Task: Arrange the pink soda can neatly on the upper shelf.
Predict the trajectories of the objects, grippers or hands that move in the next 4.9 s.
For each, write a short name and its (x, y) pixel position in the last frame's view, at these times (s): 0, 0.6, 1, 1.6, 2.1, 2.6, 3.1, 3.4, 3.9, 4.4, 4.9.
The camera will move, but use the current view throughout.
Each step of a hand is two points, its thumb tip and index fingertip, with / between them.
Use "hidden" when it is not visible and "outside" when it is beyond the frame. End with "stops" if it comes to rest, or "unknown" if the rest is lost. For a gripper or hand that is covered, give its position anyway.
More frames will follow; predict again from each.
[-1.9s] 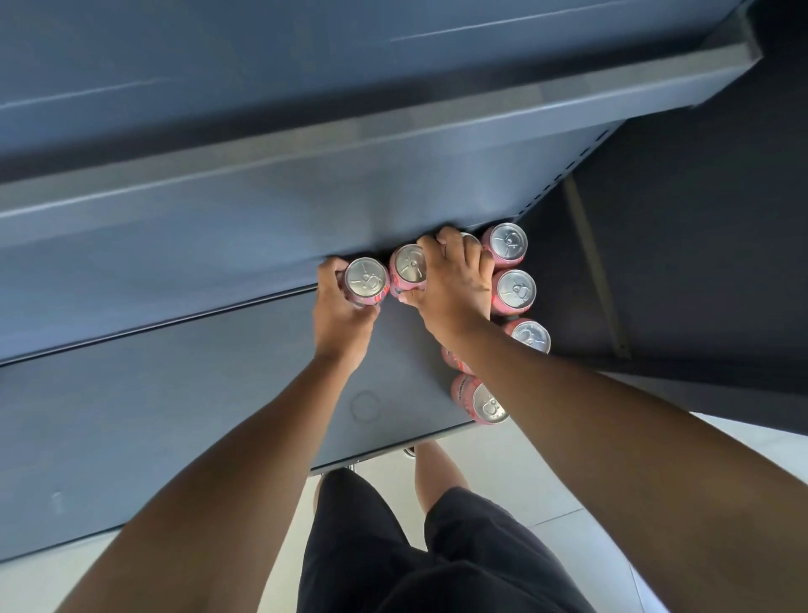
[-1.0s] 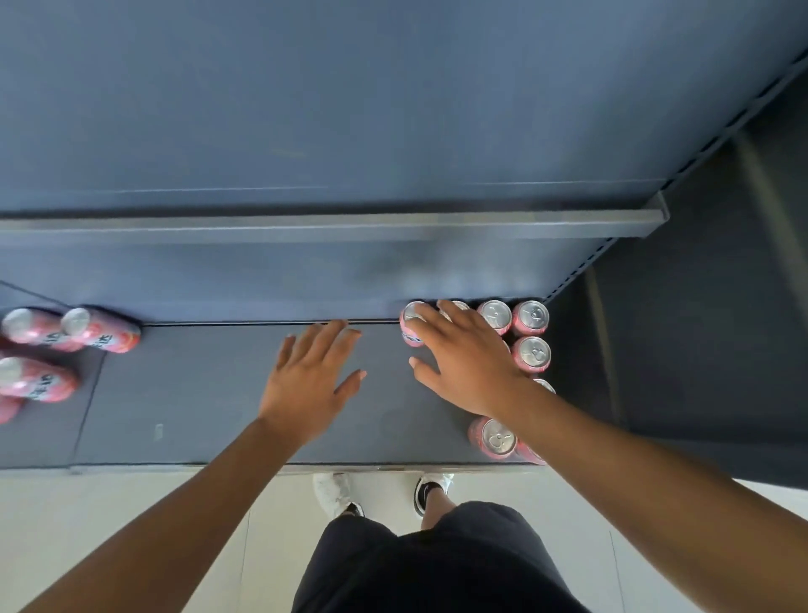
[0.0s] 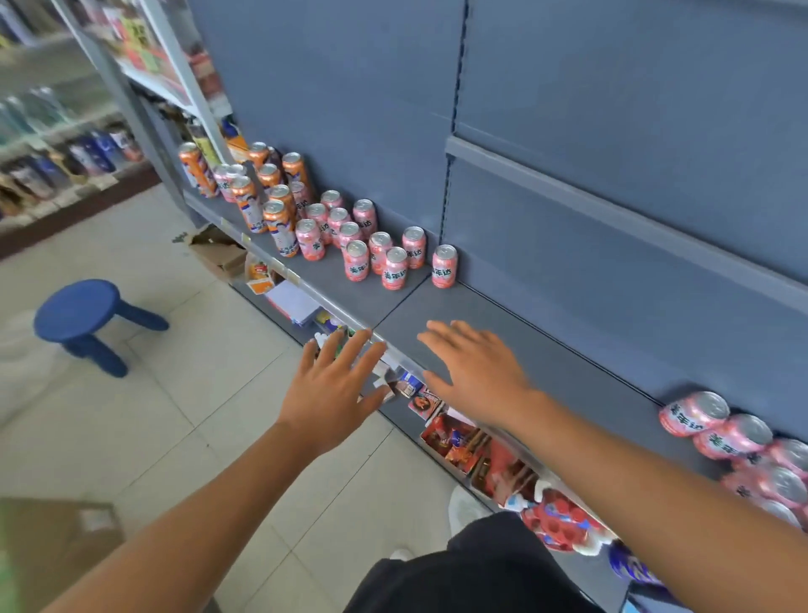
pink soda can: (356, 260) (356, 260) (356, 260) (356, 260) (358, 260) (349, 251) (366, 197) (383, 186) (432, 214) (538, 330) (645, 379)
pink soda can: (394, 268) (394, 268) (394, 268) (394, 268) (394, 268) (398, 265) (397, 223) (417, 218) (473, 253) (592, 394) (683, 464)
left hand: (386, 387)/(376, 349) (334, 301)/(327, 280) (328, 271)/(325, 247) (341, 250)/(347, 224) (357, 262)/(351, 245) (348, 252)/(349, 236) (361, 202)/(366, 178) (375, 181)/(395, 170) (422, 216)/(451, 196) (524, 336)/(571, 320) (645, 385)/(687, 376)
right hand: (425, 368)/(421, 331) (383, 293)/(378, 271) (385, 261)/(385, 246) (387, 256)/(402, 241) (385, 265)/(406, 249) (380, 258)/(404, 250) (379, 212)/(401, 201) (405, 199)/(426, 196) (454, 238)/(487, 230) (563, 367)/(628, 373) (667, 428)/(735, 455)

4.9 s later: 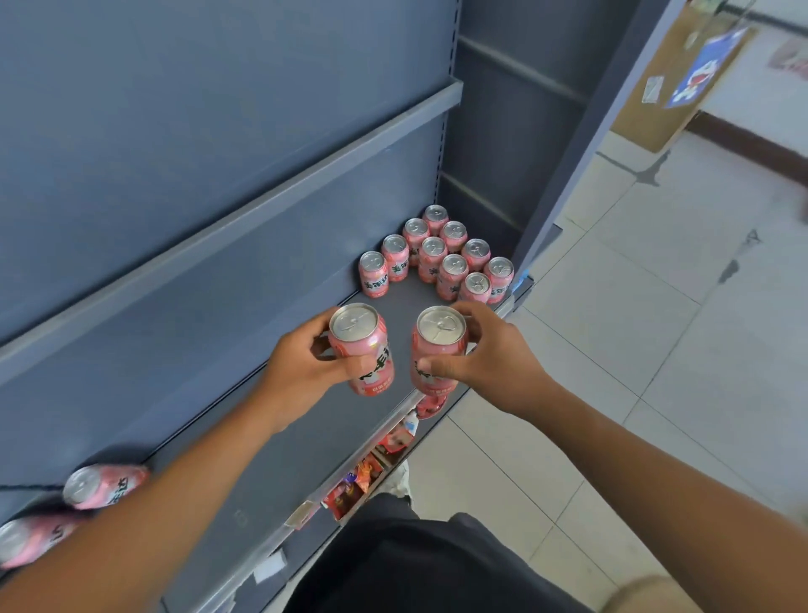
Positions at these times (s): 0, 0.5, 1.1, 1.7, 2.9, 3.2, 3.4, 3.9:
pink soda can: (361, 349) (359, 295) (370, 267) (382, 284) (386, 299) stops
pink soda can: (439, 349) (419, 281) (416, 253) (414, 257) (413, 271) (412, 279) stops
left hand: (373, 364)/(369, 317) (368, 309)/(365, 267) (376, 237)/(370, 240) (406, 280)/(383, 263) (402, 297)/(375, 282) (387, 308)/(361, 293) (378, 326)/(350, 308) (319, 473)/(272, 455)
right hand: (417, 363)/(439, 311) (395, 288)/(414, 247) (399, 214)/(398, 232) (408, 256)/(404, 231) (417, 269)/(411, 253) (409, 266)/(395, 256) (398, 286)/(377, 268) (337, 406)/(303, 389)

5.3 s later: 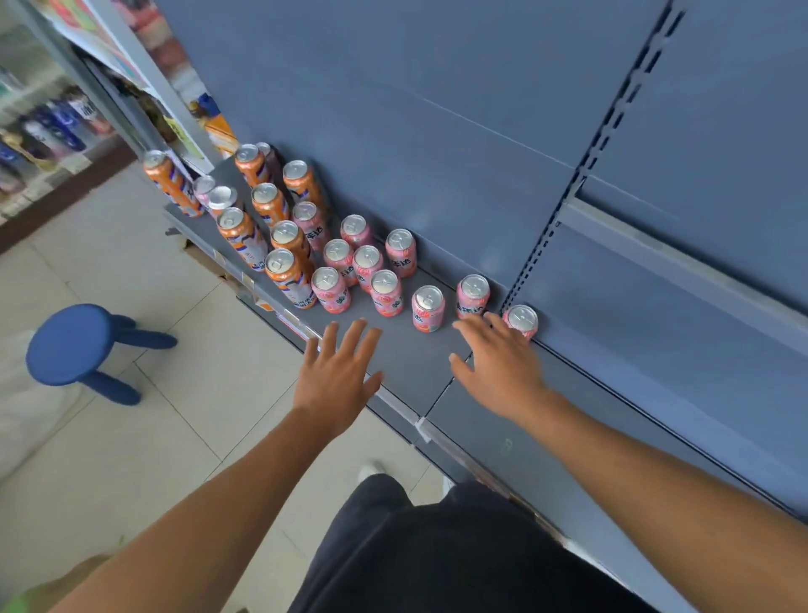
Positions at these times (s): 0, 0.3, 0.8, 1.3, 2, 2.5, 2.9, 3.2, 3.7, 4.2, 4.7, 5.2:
pink soda can: (386, 292) (386, 292) (386, 292) (385, 289) (370, 272) (373, 247) (419, 273) (498, 339) outside outside outside outside
pink soda can: (428, 308) (428, 308) (427, 306) (431, 313) (446, 302) (442, 290) (490, 323) (569, 410) outside outside outside outside
left hand: (383, 374)/(371, 332) (361, 325)/(357, 288) (377, 301)/(359, 278) (403, 293)/(374, 286) (375, 256)/(381, 253) (377, 271)/(393, 230) (414, 297)/(445, 264) (490, 383)/(526, 335) outside outside outside outside
right hand: (455, 359)/(462, 329) (430, 329)/(444, 310) (413, 314)/(442, 287) (406, 313)/(431, 301) (442, 275)/(442, 281) (408, 278)/(450, 261) (451, 316)/(506, 289) (527, 396)/(598, 379) outside outside outside outside

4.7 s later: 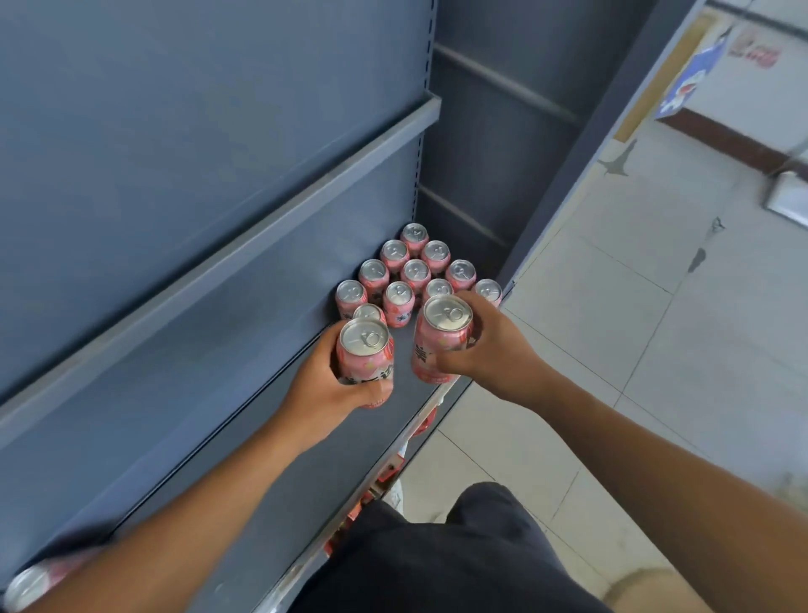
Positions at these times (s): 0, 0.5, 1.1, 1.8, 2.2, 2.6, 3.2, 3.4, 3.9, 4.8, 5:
pink soda can: (365, 358) (362, 316) (377, 343) (396, 347) (395, 345) (398, 336) stops
pink soda can: (442, 337) (420, 283) (414, 300) (418, 320) (418, 318) stops
left hand: (389, 388)/(371, 331) (391, 328)/(366, 295) (398, 346)/(367, 328) (417, 348)/(381, 334) (417, 347)/(382, 331) (396, 351)/(361, 336) (330, 470)/(283, 462) (290, 598)/(231, 598) outside outside outside
right hand: (425, 363)/(435, 303) (414, 304)/(411, 270) (420, 315)/(405, 290) (428, 339)/(419, 300) (427, 333)/(412, 295) (410, 313)/(396, 290) (339, 411)/(307, 394) (298, 522)/(257, 501) outside outside outside

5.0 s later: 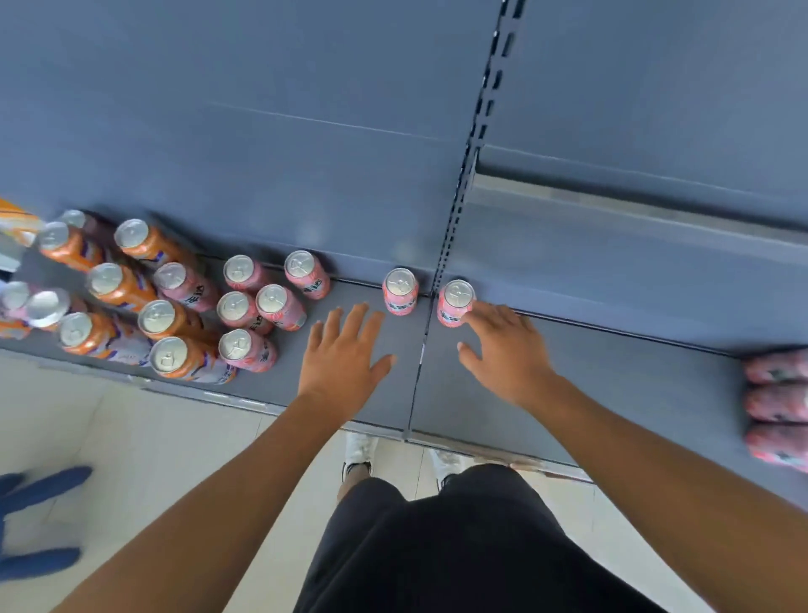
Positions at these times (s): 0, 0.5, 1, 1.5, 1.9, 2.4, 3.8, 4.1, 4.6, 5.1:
pink soda can: (400, 292) (400, 292) (401, 289) (404, 304) (448, 296) (665, 433) outside outside outside outside
pink soda can: (454, 303) (454, 303) (454, 301) (478, 315) (520, 332) (751, 510) outside outside outside outside
left hand: (390, 355)/(374, 313) (386, 337)/(379, 298) (411, 308)/(398, 278) (412, 332)/(403, 291) (448, 334)/(461, 279) (639, 480)/(709, 429) outside outside outside outside
right hand: (463, 347)/(468, 320) (452, 338)/(473, 317) (440, 310)/(460, 288) (454, 320)/(490, 298) (490, 342)/(545, 311) (730, 519)/outside outside outside outside outside

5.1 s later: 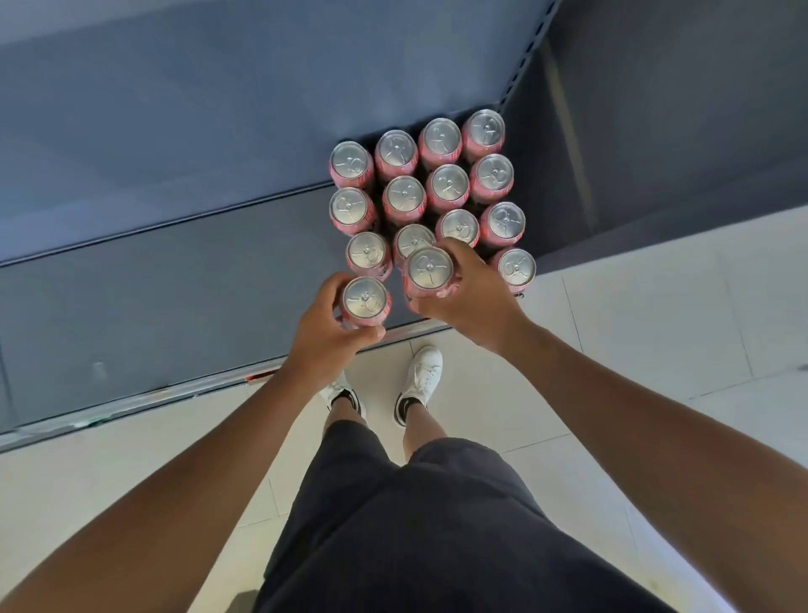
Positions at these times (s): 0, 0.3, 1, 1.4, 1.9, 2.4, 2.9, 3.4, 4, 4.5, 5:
pink soda can: (429, 277) (424, 286) (421, 291) (418, 292) (418, 292) (418, 292) (418, 292) hidden hidden hidden hidden
left hand: (387, 331)/(364, 286) (394, 326)/(375, 283) (394, 328)/(366, 287) (370, 328)/(351, 282) (285, 369)/(248, 307) outside outside outside outside outside outside
right hand: (411, 303)/(429, 250) (413, 311)/(433, 264) (422, 313)/(438, 271) (419, 313)/(410, 261) (343, 333)/(330, 283) (1, 575)/(3, 529) outside outside outside outside outside

